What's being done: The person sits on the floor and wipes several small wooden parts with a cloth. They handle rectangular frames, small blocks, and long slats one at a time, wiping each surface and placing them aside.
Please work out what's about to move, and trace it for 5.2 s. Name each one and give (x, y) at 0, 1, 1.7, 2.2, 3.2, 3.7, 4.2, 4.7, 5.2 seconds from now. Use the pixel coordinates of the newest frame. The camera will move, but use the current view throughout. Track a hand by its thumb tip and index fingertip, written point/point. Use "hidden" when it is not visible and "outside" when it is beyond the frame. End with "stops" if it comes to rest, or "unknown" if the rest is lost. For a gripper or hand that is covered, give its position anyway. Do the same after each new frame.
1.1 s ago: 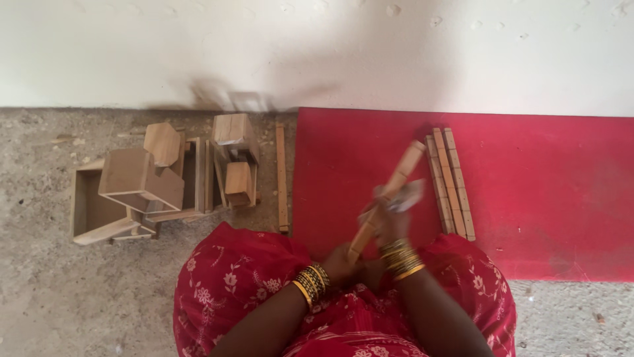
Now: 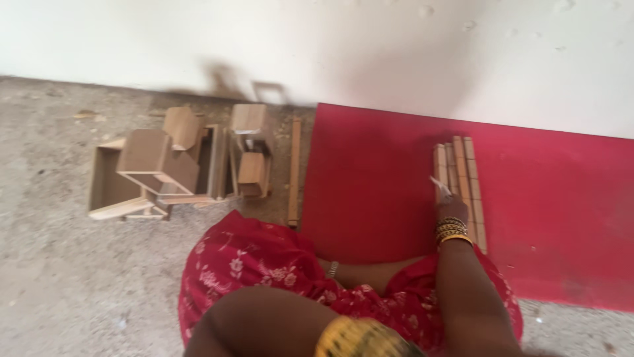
notched wooden slat: (443, 195) (422, 188) stops
notched wooden slat: (294, 172) (294, 172) (292, 166) (293, 167) (350, 208) (348, 199) (343, 210) (348, 207) (350, 209)
small whitish cloth: (441, 187) (431, 186) (408, 194) (390, 207) (362, 195) (339, 212) (362, 189) (329, 224) (348, 209)
left hand: outside (396, 267)/(428, 232) (298, 202)/(293, 190) (294, 194)/(287, 193) (329, 228)/(327, 242) (321, 220)/(327, 245) (325, 226)/(333, 242) (324, 246)/(315, 209) (318, 246)/(314, 237)
right hand: (441, 201)/(448, 196) (430, 191)/(437, 189) (401, 196)/(412, 193) (398, 211)/(394, 200) (354, 200)/(359, 198) (322, 214)/(315, 213) (362, 188)/(363, 177) (316, 223)/(313, 229) (334, 211)/(335, 211)

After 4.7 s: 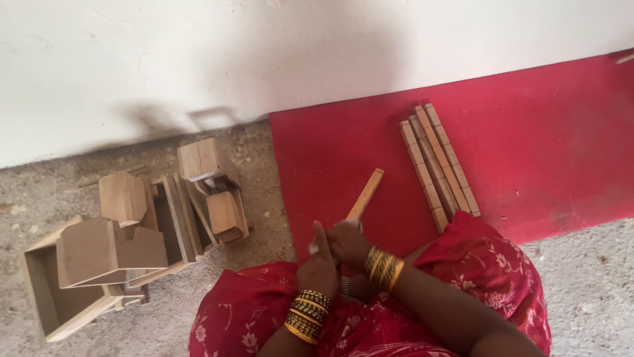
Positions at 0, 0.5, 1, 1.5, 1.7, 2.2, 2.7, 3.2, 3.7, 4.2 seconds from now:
notched wooden slat: (354, 218) (352, 216) (368, 207) (437, 156) (441, 167) stops
small whitish cloth: (332, 234) (343, 210) (406, 179) (454, 166) (430, 162) (404, 178) (415, 173) (365, 155) (363, 154) (417, 163)
wooden holder with two hexagonal blocks: (213, 190) (213, 190) (213, 190) (213, 190) (213, 190) (214, 183) (357, 196) (361, 207) (361, 207) (366, 210)
left hand: (334, 257)/(311, 224) (326, 258)/(318, 250) (322, 232)/(317, 211) (329, 230)/(309, 211) (300, 207)/(264, 198) (244, 205)/(217, 209) (340, 228)/(322, 209) (341, 244)/(329, 216) (340, 244)/(328, 214) (339, 243)/(328, 211)
right hand: (319, 239)/(316, 245) (330, 218)/(331, 216) (413, 187)/(410, 173) (438, 177)/(450, 170) (438, 171)/(442, 160) (416, 182)/(415, 172) (416, 186)/(420, 174) (369, 163)/(369, 145) (371, 161)/(369, 142) (416, 162)/(416, 160)

